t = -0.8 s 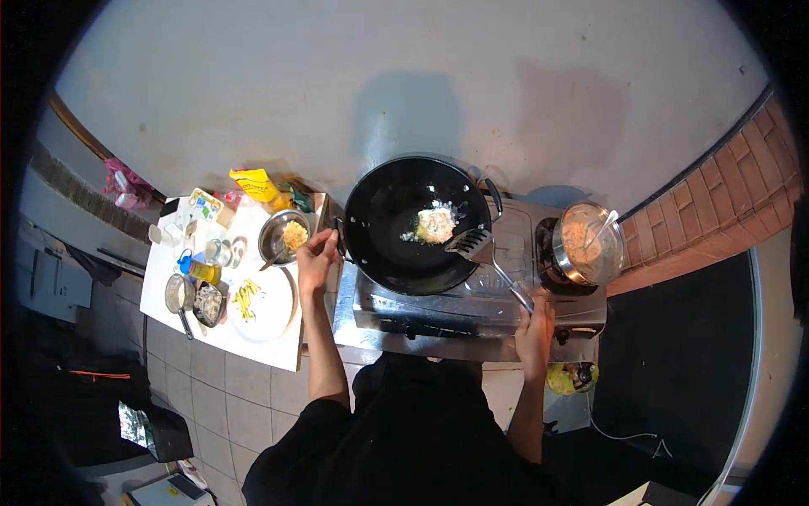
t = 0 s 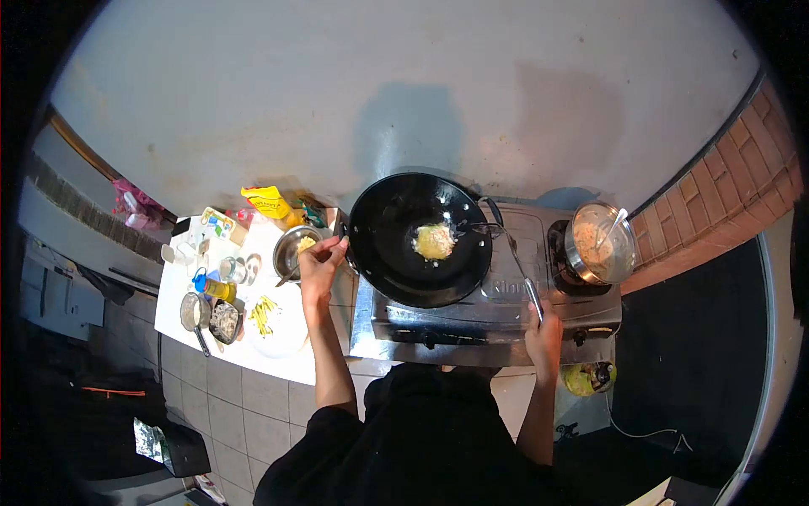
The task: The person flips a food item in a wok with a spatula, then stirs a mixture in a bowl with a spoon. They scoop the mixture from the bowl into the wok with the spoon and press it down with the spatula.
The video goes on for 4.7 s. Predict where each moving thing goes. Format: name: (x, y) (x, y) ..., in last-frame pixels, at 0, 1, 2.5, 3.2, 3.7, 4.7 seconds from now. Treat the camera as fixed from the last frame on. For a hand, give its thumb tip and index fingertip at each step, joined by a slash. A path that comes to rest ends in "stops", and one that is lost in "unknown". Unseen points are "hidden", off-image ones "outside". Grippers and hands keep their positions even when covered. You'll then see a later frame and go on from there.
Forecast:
metal slotted spatula: (503, 240) (457, 204) (473, 255) (465, 237) (459, 227) (458, 216)
right hand: (533, 302)/(535, 304) (520, 220)/(508, 223) (483, 248)/(490, 247) (466, 212)/(471, 207) (453, 185)/(465, 190) (449, 179)/(459, 179)

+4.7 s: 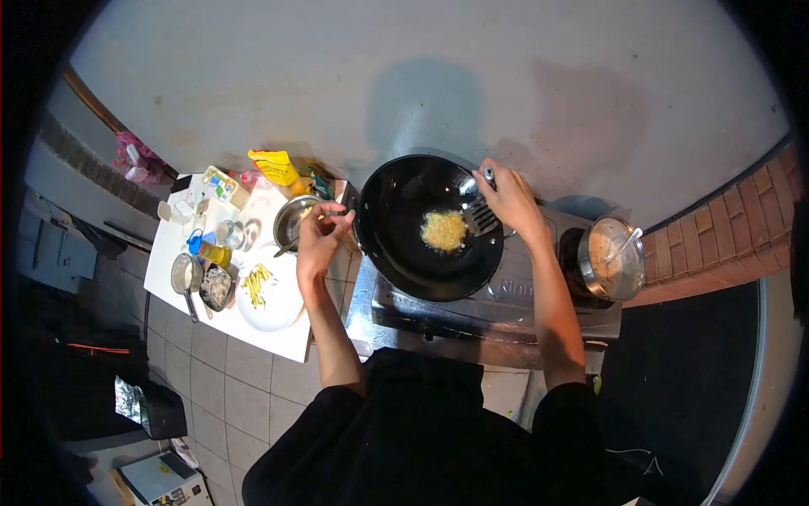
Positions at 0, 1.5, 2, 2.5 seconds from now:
metal slotted spatula: (482, 210) (441, 189) (437, 190) (423, 193)
right hand: (478, 170)/(488, 171) (442, 171)/(444, 164) (442, 165)/(442, 160) (437, 164)/(433, 164)

